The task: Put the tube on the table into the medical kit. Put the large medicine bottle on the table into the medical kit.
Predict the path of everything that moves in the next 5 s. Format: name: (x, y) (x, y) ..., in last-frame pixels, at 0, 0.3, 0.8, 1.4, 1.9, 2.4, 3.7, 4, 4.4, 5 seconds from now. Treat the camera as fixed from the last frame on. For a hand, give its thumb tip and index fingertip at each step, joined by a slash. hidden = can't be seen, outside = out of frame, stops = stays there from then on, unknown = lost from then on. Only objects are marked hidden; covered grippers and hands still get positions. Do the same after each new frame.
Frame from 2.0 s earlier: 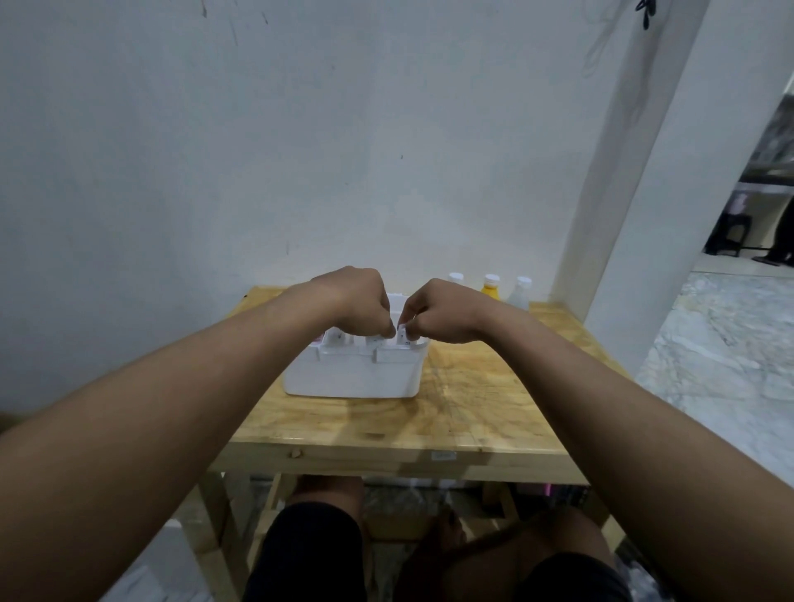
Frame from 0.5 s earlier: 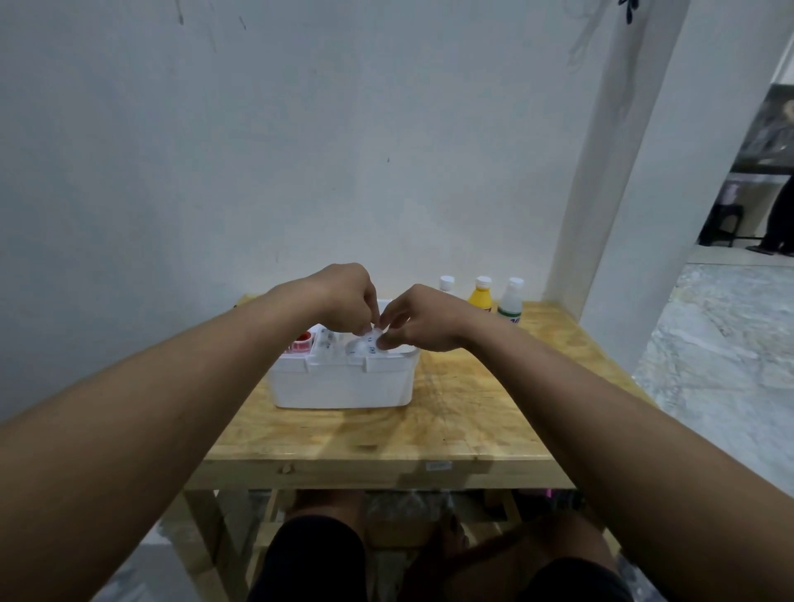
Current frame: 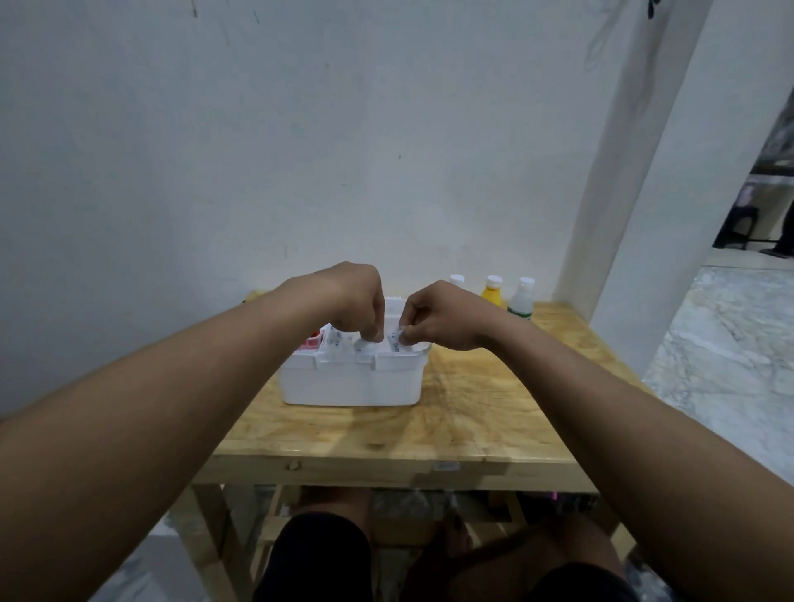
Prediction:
small white-capped medicine bottle: (366, 345) (366, 345) (378, 342) (378, 343) (388, 342) (382, 349) (373, 345) stops
small white-capped medicine bottle: (398, 340) (402, 341) (409, 339) (405, 340) (411, 343) (414, 343) (408, 345) stops
yellow bottle with white cap: (493, 294) (493, 294) (493, 294) (493, 294) (493, 294) (493, 294) (493, 294) (493, 294) (496, 292) (491, 278)
left hand: (378, 335)/(379, 333) (367, 333)/(385, 338) (377, 323)/(387, 330) (379, 322)/(384, 321) (381, 325)/(382, 333) (399, 339)/(394, 339) (428, 274)/(433, 261) (465, 274)/(467, 239) (462, 286)/(462, 277) (456, 267)/(449, 255)
right hand: (401, 335)/(403, 335) (409, 333)/(390, 328) (412, 338)/(401, 330) (409, 338)/(397, 330) (404, 329)/(400, 336) (414, 324)/(403, 334) (466, 268)/(448, 265) (491, 270)/(478, 252) (491, 283)/(487, 275) (490, 273)/(489, 260)

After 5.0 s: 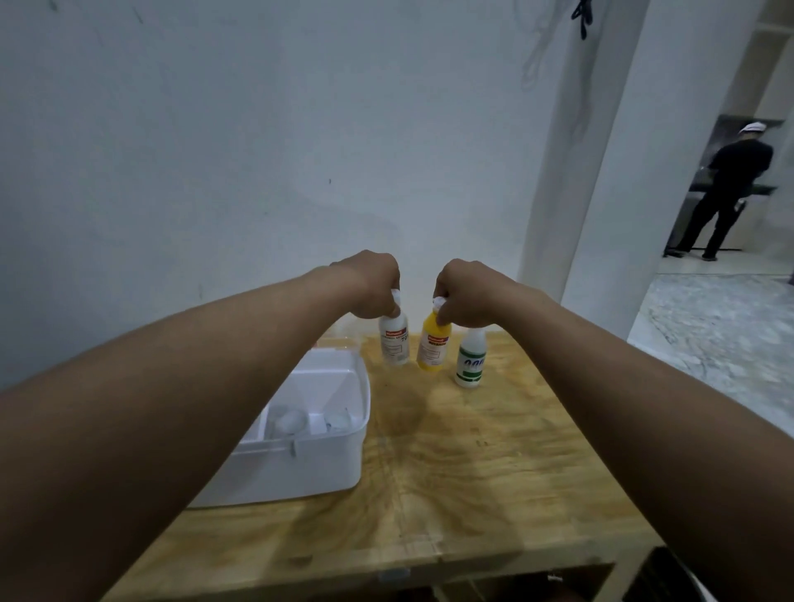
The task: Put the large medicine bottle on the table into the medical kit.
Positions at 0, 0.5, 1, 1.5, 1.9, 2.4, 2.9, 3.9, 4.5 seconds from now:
white bottle with red label: (395, 334) (322, 324) (286, 395) (282, 403) (289, 402) (296, 400) (297, 396) (289, 387) (289, 387)
yellow bottle with white cap: (434, 338) (411, 302) (344, 343) (317, 366) (324, 389) (331, 391) (336, 384) stops
white bottle with green label: (470, 357) (470, 357) (470, 357) (470, 357) (470, 357) (470, 357) (470, 365) (469, 376) (433, 367)
left hand: (399, 309)/(392, 293) (352, 268)/(341, 250) (314, 335)/(307, 314) (308, 362)/(303, 337) (306, 370)/(301, 344) (309, 370)/(298, 349) (308, 359)/(302, 338) (279, 464)/(258, 412) (278, 479)/(256, 419)
right hand: (438, 313)/(436, 297) (424, 254)/(424, 247) (370, 285)/(373, 273) (339, 315)/(341, 301) (334, 355)/(331, 338) (338, 367)/(335, 345) (349, 346)/(344, 322) (479, 339)/(475, 326) (435, 317)/(435, 304)

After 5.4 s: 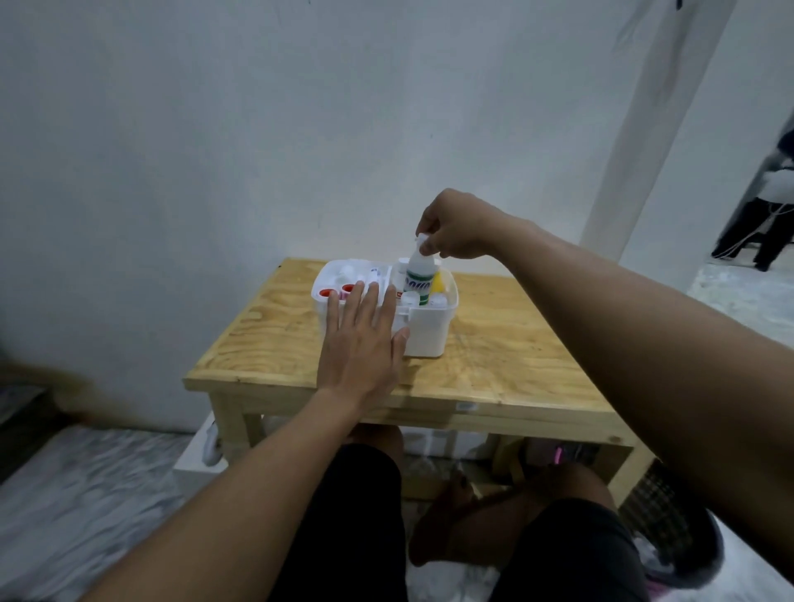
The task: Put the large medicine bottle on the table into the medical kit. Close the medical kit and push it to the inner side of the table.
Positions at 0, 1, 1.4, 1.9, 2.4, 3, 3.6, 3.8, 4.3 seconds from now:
left hand: (401, 326)/(385, 290) (393, 289)/(382, 260) (373, 231)/(378, 218) (341, 244)/(340, 255) (331, 247)/(335, 252) (326, 197)/(335, 206) (334, 221)/(337, 248) (361, 247)/(351, 255) (370, 317)/(343, 252)
right hand: (425, 247)/(421, 237) (447, 239)/(430, 246) (443, 230)/(446, 238) (443, 260)/(441, 272) (450, 256)/(443, 261) (458, 177)/(447, 218) (438, 236)/(442, 248) (424, 264)/(442, 252) (397, 309)/(436, 258)

